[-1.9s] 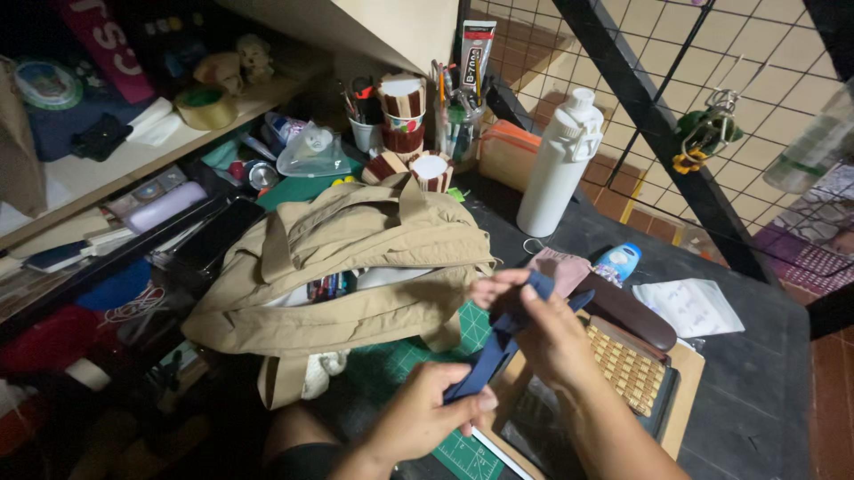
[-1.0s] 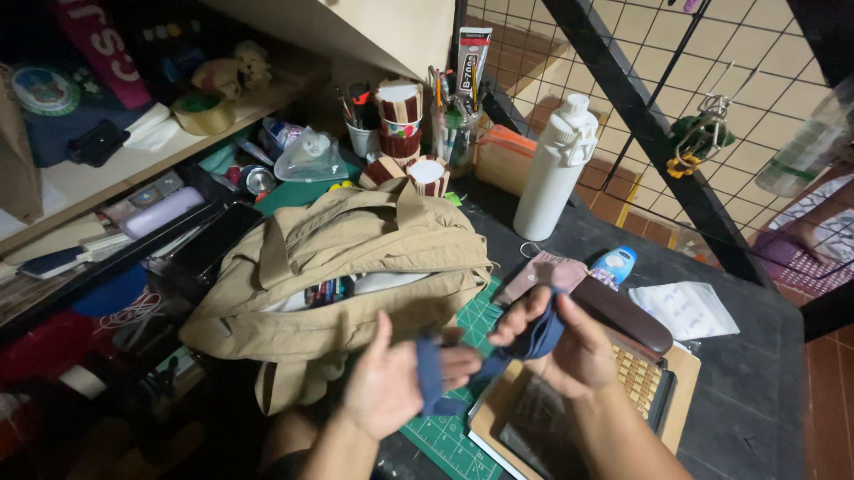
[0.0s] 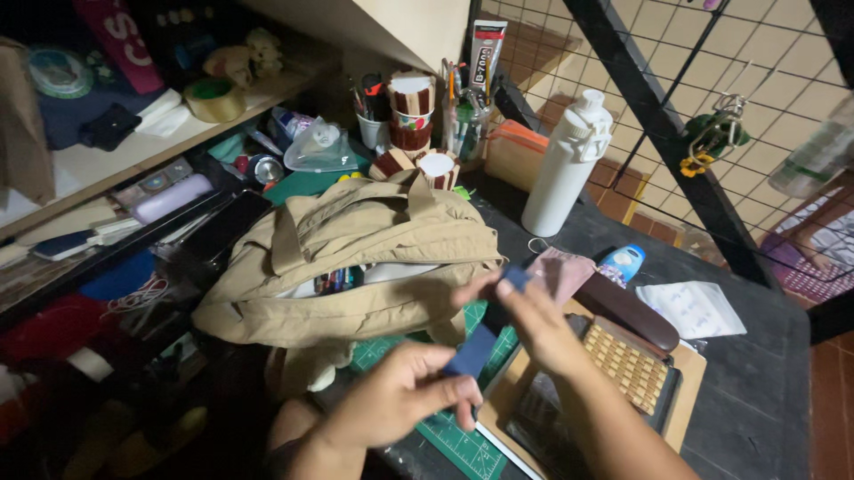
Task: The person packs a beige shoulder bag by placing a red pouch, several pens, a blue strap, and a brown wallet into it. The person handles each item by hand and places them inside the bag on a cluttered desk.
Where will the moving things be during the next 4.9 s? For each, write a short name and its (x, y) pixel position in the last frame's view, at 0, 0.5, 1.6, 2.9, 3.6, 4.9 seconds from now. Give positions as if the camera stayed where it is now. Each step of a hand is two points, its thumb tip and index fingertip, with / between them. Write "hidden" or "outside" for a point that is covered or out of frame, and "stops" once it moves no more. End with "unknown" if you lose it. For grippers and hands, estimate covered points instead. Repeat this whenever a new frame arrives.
navy blue strap: (487, 327) (503, 344) (487, 314) (438, 339) (427, 325) hidden
left hand: (472, 387)/(476, 398) (395, 252)/(487, 260) (493, 292)/(506, 281) (453, 340)/(463, 311) (441, 307)/(448, 306) (327, 198)/(317, 184)
right hand: (506, 285)/(472, 289) (522, 347)/(500, 377) (487, 331)/(467, 331) (466, 319)/(427, 315) (459, 320)/(440, 320) (367, 177)/(371, 168)

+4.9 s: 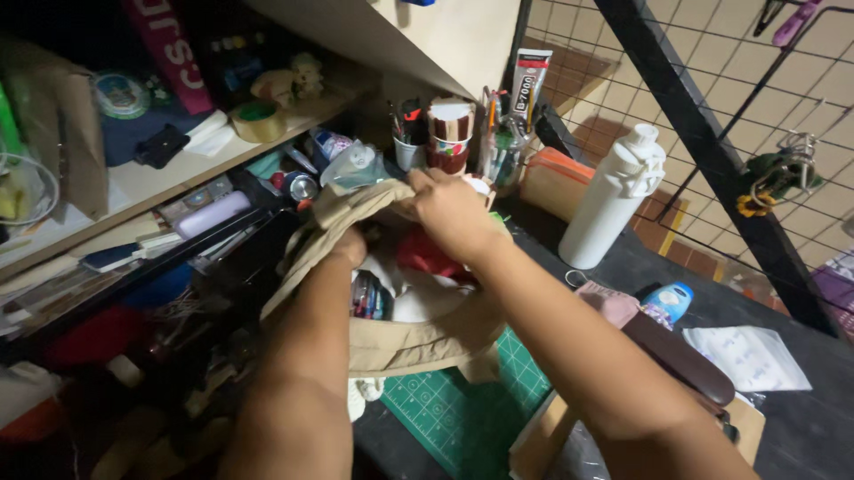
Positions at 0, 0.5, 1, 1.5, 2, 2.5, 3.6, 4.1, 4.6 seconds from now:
beige shoulder bag: (394, 300) (398, 287) (392, 297) (392, 297) (392, 297) (378, 300) (398, 301) (411, 307) (411, 307)
pink pouch with key ring: (610, 304) (610, 304) (584, 319) (583, 322) (514, 356) (376, 376) hidden hidden hidden
dark brown glasses case: (678, 357) (678, 357) (678, 357) (678, 357) (678, 357) (678, 357) (678, 357) (678, 357) (670, 341)
left hand: (362, 221)/(351, 207) (372, 235)/(361, 221) (386, 339)/(364, 339) (532, 417)/(528, 392) (476, 348)/(517, 342) (382, 400)/(389, 386) (349, 189)/(354, 195) (371, 269)/(355, 251) (462, 389)/(447, 335)
right hand: (408, 208)/(412, 199) (474, 287)/(455, 277) (587, 317)/(613, 300) (584, 305)/(607, 288) (513, 429)/(503, 398) (431, 330)/(428, 297) (409, 234)/(402, 225) (573, 290)/(588, 267) (660, 365)/(685, 339)

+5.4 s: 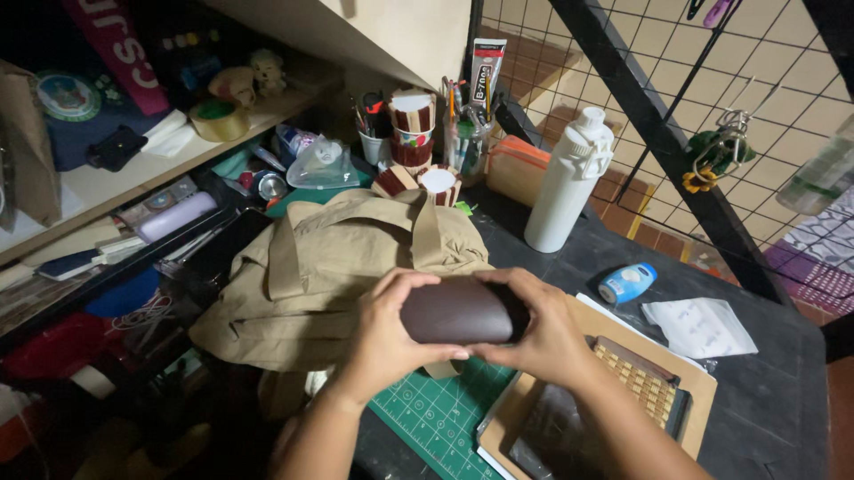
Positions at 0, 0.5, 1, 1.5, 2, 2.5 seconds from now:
dark brown glasses case: (462, 311) (468, 308) (460, 324) (472, 334) (466, 331) (457, 345)
left hand: (465, 350)/(438, 280) (469, 352)/(439, 283) (447, 360)/(436, 287) (448, 371)/(445, 302) (445, 368)/(447, 296) (434, 358)/(437, 340)
right hand: (476, 346)/(482, 269) (480, 340)/(475, 310) (470, 378)/(454, 334) (465, 374)/(461, 344) (462, 368)/(463, 320) (480, 320)/(476, 303)

